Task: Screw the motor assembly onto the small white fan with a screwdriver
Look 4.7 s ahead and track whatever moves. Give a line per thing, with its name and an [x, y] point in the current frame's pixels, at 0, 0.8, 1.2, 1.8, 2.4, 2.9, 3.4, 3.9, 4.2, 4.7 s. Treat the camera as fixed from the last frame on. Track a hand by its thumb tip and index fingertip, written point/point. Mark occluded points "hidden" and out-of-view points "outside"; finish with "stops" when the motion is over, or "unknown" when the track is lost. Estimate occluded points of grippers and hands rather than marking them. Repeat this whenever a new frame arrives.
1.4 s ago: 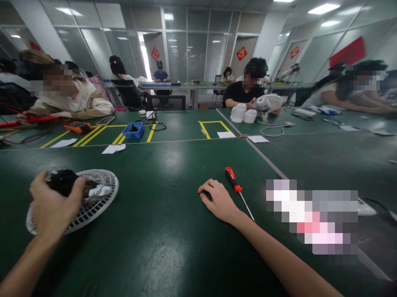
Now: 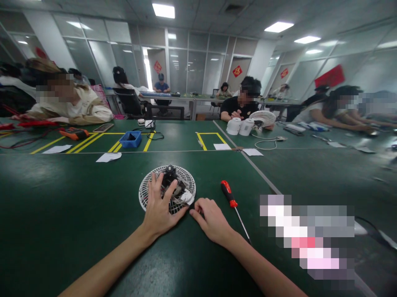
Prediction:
white fan grille with motor assembly: [169, 187] [176, 187] stops
red and black screwdriver: [233, 203] [233, 203] [233, 203] [233, 203] [233, 203] [233, 203] [233, 203] [228, 189] [225, 202] [215, 210]
left hand: [184, 203]/[177, 179] [184, 204]/[183, 185] [185, 206]/[187, 188] [186, 214]/[193, 204] [189, 214]/[191, 212] [187, 213]/[192, 210] [186, 211]/[185, 211] [186, 214]/[182, 214] [187, 211]/[183, 212] [181, 205]/[186, 204]
right hand: [192, 210]/[196, 214] [198, 205]/[202, 211] [202, 205]/[207, 212] [189, 215]/[197, 219] [187, 217]/[195, 218] [188, 214]/[190, 213] [203, 201]/[205, 213] [218, 196]/[220, 186] [218, 198]/[220, 181] [213, 192]/[218, 182]

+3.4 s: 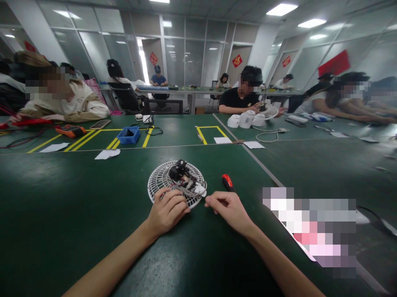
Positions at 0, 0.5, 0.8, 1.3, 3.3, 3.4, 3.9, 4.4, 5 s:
red and black screwdriver: [231, 188] [229, 183] [226, 197] [216, 204] hidden [220, 188] [219, 189] [210, 189] [207, 207]
left hand: [188, 206]/[186, 206] [187, 209]/[183, 209] [188, 207]/[185, 208] [182, 201]/[187, 199] [179, 196]/[181, 187] [179, 196]/[181, 190] [178, 196]/[180, 193] [167, 200]/[173, 198] [167, 201]/[173, 201]
right hand: [205, 196]/[207, 208] [220, 191]/[221, 180] [219, 192]/[221, 175] [215, 187]/[219, 176] unknown

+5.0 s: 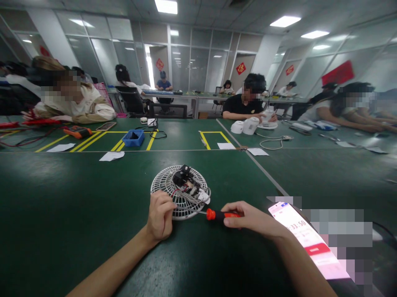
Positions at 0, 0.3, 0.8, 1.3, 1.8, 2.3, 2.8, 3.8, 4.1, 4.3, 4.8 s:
red and black screwdriver: [211, 214] [214, 218] [222, 223] [221, 221] [226, 208] [232, 203] stops
left hand: [170, 206]/[176, 207] [174, 217]/[181, 216] [181, 224]/[189, 224] [181, 214]/[190, 214] [177, 207]/[168, 195] [189, 185]/[187, 179] [190, 184]/[188, 180] stops
right hand: [222, 220]/[222, 220] [224, 217]/[224, 219] [226, 231]/[227, 226] [223, 223]/[220, 216] [226, 217]/[232, 210] [232, 208]/[238, 206] [230, 206]/[237, 205] [228, 206]/[235, 205] [228, 212]/[235, 206] [230, 212]/[236, 204] [232, 204]/[235, 209]

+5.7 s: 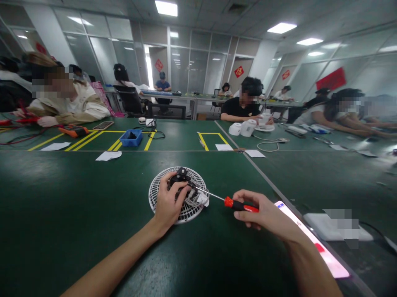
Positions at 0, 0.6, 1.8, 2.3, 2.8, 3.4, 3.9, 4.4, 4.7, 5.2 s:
right hand: [232, 213]/[234, 206] [231, 204]/[236, 211] [231, 199]/[236, 210] [229, 203]/[231, 209] [230, 198]/[238, 214] [231, 200]/[238, 209] [231, 196]/[235, 207] [228, 199]/[234, 210] [228, 196]/[231, 212] [231, 195]/[234, 208]

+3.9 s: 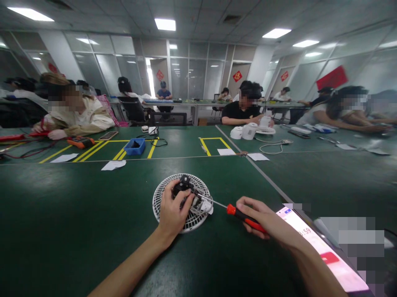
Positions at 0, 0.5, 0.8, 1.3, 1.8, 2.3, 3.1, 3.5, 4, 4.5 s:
left hand: [190, 195]/[189, 191] [190, 195]/[190, 191] [190, 195]/[189, 191] [190, 195]/[189, 191] [190, 196]/[189, 191] [189, 195]/[189, 191] [190, 195]/[186, 190] [191, 197]/[183, 182] stops
right hand: [233, 203]/[239, 214] [231, 206]/[238, 217] [231, 203]/[236, 219] [233, 202]/[238, 215] [232, 203]/[239, 218] [234, 209]/[238, 208] [232, 203]/[229, 211] [235, 204]/[231, 208] [235, 205]/[232, 209] [237, 209]/[237, 202]

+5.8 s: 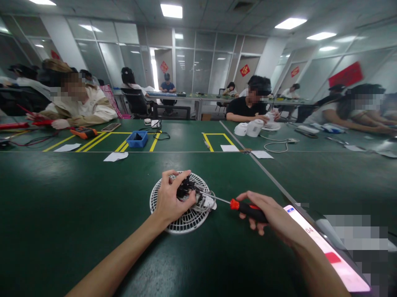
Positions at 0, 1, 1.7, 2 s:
left hand: [192, 191]/[188, 173] [192, 191]/[187, 175] [186, 184]/[185, 174] [187, 184]/[183, 175]
right hand: [243, 191]/[236, 201] [244, 198]/[243, 196] [244, 197]/[239, 199] [246, 205]/[246, 197]

